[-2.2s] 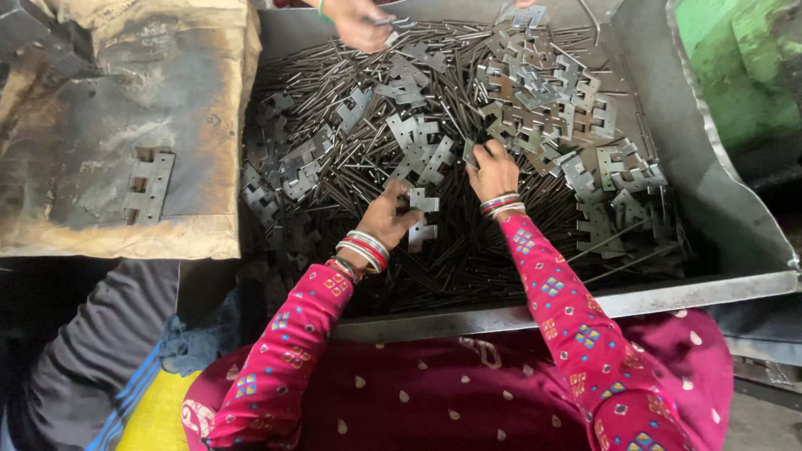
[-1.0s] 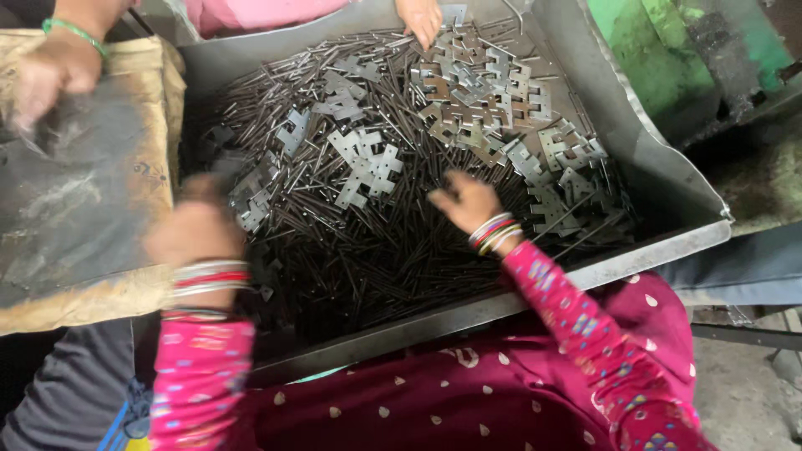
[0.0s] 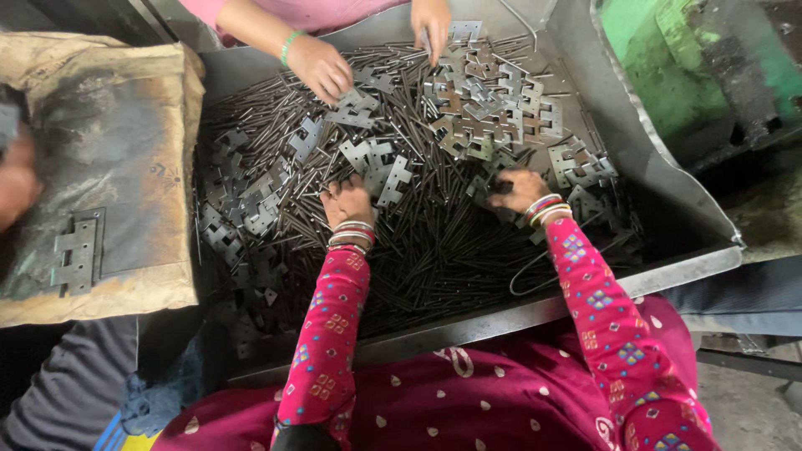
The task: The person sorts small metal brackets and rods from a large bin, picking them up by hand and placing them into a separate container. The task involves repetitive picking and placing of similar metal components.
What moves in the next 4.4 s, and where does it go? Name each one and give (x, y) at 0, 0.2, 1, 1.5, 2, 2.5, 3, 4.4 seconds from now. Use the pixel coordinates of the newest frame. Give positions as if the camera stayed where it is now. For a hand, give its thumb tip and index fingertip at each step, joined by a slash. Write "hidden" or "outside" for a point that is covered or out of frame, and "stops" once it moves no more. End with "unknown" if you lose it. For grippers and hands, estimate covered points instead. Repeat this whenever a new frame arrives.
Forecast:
notched metal hinge plate: (373, 185) (376, 208) (336, 220) (330, 217) (94, 200) (70, 230) stops
notched metal hinge plate: (499, 178) (501, 174) (505, 178) (381, 191) (250, 206) (109, 221) stops
notched metal hinge plate: hidden hidden hidden hidden hidden (398, 172) (402, 185) (388, 236)
notched metal hinge plate: hidden hidden hidden hidden (479, 191) (494, 178) (440, 188) (392, 233)
left hand: (364, 197)/(354, 185) (372, 208)/(363, 203) (332, 216)/(335, 208) (326, 240)/(317, 244) (128, 213)/(63, 200) (403, 192)/(389, 174) (395, 195)/(384, 186) (397, 253)/(385, 229)
right hand: (489, 202)/(496, 181) (513, 157)/(503, 160) (520, 154)/(515, 159) (386, 237)/(390, 225) (487, 210)/(490, 193) (473, 180)/(474, 181) (441, 198)/(447, 191) (394, 223)/(393, 213)

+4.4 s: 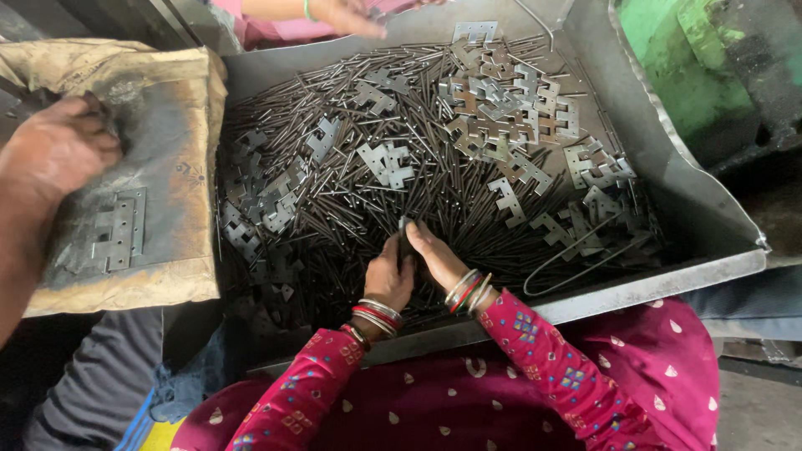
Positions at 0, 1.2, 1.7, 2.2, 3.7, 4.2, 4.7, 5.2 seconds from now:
notched metal hinge plate: (402, 238) hidden hidden (73, 258) (73, 258) hidden hidden hidden
notched metal hinge plate: (406, 236) hidden hidden (88, 249) (88, 249) hidden hidden hidden
notched metal hinge plate: hidden (494, 200) (428, 224) (375, 288) hidden hidden (136, 230) (136, 230)
notched metal hinge plate: hidden hidden hidden hidden (397, 231) (271, 177) (120, 243) (120, 243)
left hand: (411, 255)/(399, 231) (272, 208)/(267, 203) (302, 256)/(297, 255) (296, 257)/(290, 252) (388, 257)/(385, 233) (255, 211)/(253, 200) (234, 195)/(220, 179) (274, 230)/(271, 224)
right hand: (408, 225)/(407, 215) (512, 187)/(507, 180) (417, 236)/(423, 232) (379, 304)/(381, 282) (493, 223)/(506, 204) (532, 226)/(537, 218) (515, 218)/(525, 209) (561, 184)/(552, 187)

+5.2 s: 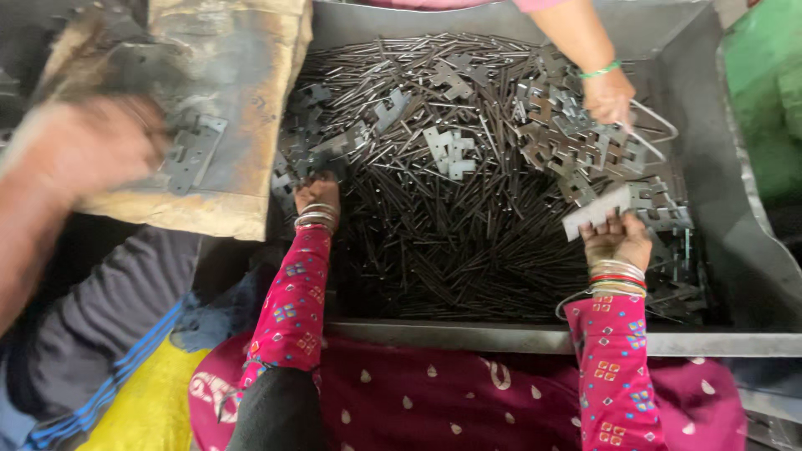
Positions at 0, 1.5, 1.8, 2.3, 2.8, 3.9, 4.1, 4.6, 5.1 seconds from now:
bent U-shaped wire rake: (645, 298) (645, 298) (645, 298) (645, 298) (615, 289) (610, 278) (606, 285) (649, 283) (657, 215)
notched metal hinge plate: (323, 165) (396, 207) (380, 175) (464, 228) (207, 127) hidden hidden hidden hidden
notched metal hinge plate: (597, 212) (435, 245) (522, 209) (468, 229) (211, 127) hidden hidden hidden hidden
left hand: (323, 181)/(321, 175) (399, 191)/(398, 191) (373, 154)/(380, 156) (461, 254)/(461, 227) (199, 143)/(181, 121) (483, 268)/(491, 262) (486, 281)/(500, 264) (484, 276)/(504, 231) (574, 216)/(593, 191)
right hand: (636, 208)/(624, 209) (442, 254)/(442, 247) (506, 199)/(497, 200) (478, 229)/(470, 223) (570, 295)/(564, 277) (484, 319)/(478, 292) (542, 272)/(587, 245) (590, 267)/(604, 243) (605, 289)/(623, 289)

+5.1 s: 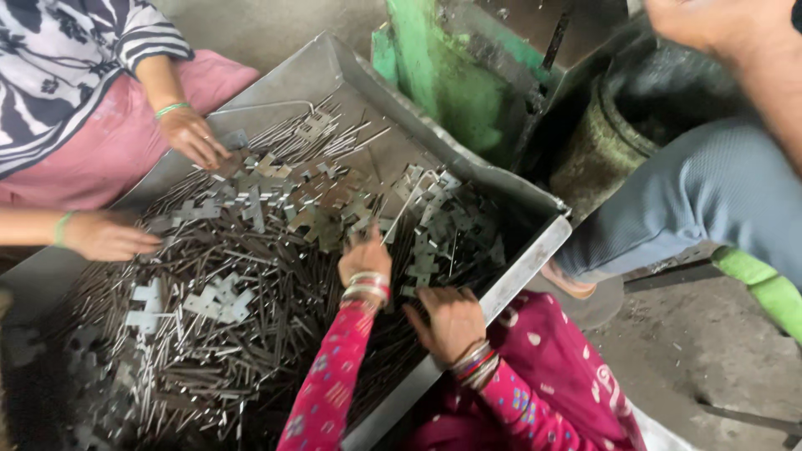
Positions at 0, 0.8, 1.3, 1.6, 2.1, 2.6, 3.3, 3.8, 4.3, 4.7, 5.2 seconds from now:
bent U-shaped wire rake: (388, 225) (303, 325) (455, 224) (410, 246) (340, 306) (335, 323) (328, 349) (452, 252) (267, 318) (383, 274) (399, 252)
left hand: (378, 244)/(373, 216) (247, 385)/(256, 318) (425, 247)/(448, 220) (384, 287)/(397, 254) (282, 377)/(302, 327) (403, 308)/(409, 265) (283, 405)/(292, 347) (427, 270)/(433, 245) (214, 361)/(234, 311) (345, 304)/(351, 271) (363, 273)/(376, 242)
right hand: (407, 309)/(421, 295) (408, 307)/(422, 304) (430, 297)/(429, 294) (430, 296)/(432, 293) (419, 299)/(426, 298) (433, 292)/(436, 298) (446, 291)/(435, 291) (463, 286)/(447, 284) (447, 281)/(437, 284) (448, 284)/(435, 286) (444, 277)/(436, 279)

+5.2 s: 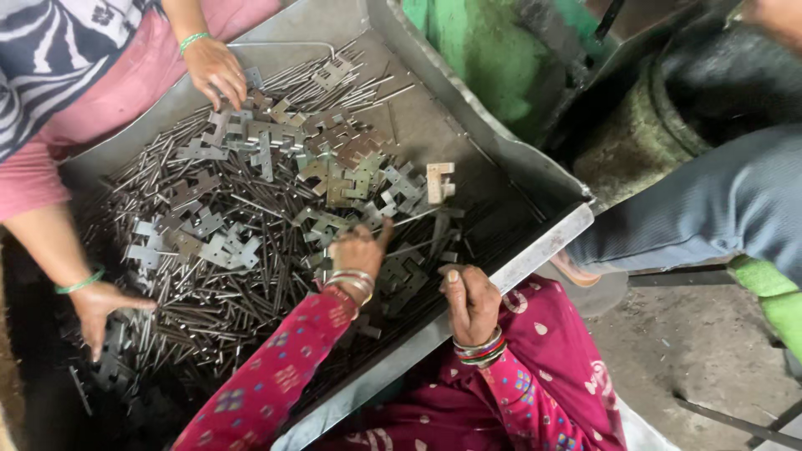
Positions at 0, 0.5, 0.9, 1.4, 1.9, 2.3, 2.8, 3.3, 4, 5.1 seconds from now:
bent U-shaped wire rake: (407, 234) (247, 320) (286, 369) (264, 408) outside outside outside outside outside outside
left hand: (368, 245)/(385, 213) (210, 352)/(221, 300) (323, 348)/(329, 337) (93, 436)/(119, 429) outside outside outside outside outside outside
right hand: (454, 271)/(445, 271) (437, 279)/(441, 276) (398, 305)/(399, 296) (325, 326)/(324, 316) (199, 414)/(157, 411) (185, 403)/(149, 404) outside/(174, 441) (217, 376)/(172, 397) (227, 363)/(171, 372) outside/(166, 437)

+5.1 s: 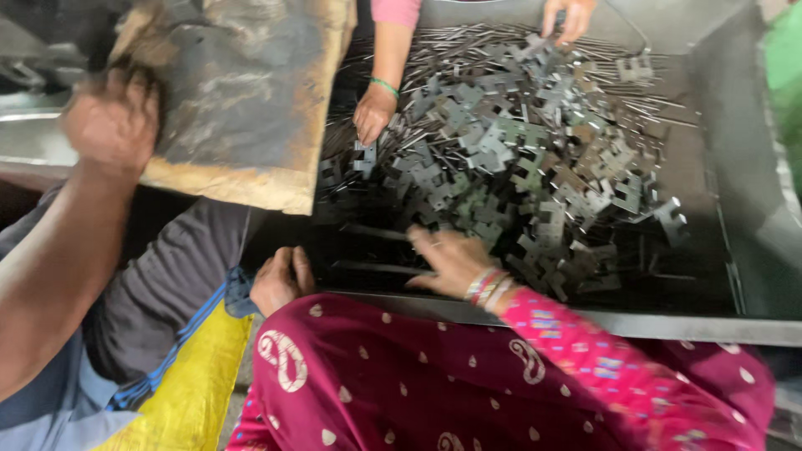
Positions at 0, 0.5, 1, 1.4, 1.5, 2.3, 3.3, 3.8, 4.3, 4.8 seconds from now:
bent U-shaped wire rake: (395, 251) (417, 278) (417, 278) (417, 278) (417, 278) (417, 278) (417, 278) (417, 278) (417, 278) hidden
notched metal hinge plate: hidden hidden hidden (498, 220) (495, 221) (497, 204) (254, 127) stops
notched metal hinge plate: hidden hidden (604, 240) (572, 230) (524, 240) (585, 245) (270, 120) stops
notched metal hinge plate: hidden hidden hidden hidden hidden hidden hidden (602, 219) (492, 247) (543, 239)
notched metal hinge plate: hidden hidden hidden hidden hidden hidden hidden hidden (465, 184) (496, 203)
left hand: (147, 103)/(136, 96) (302, 243)/(310, 251) (481, 257)/(490, 238) (487, 260)/(493, 256) (487, 261)/(489, 258) (489, 191)/(493, 189) (385, 138)/(378, 127) (449, 212)/(448, 210) (467, 167)/(460, 148) (514, 216)/(500, 198)
right hand: (412, 282)/(415, 231) (510, 267)/(522, 247) (599, 226)/(588, 221) (545, 234)/(542, 233) (529, 252)/(521, 236) (579, 222)/(562, 218) (558, 227)/(574, 223) (607, 212)/(595, 202) (500, 260)/(502, 253) (540, 215)/(520, 215)

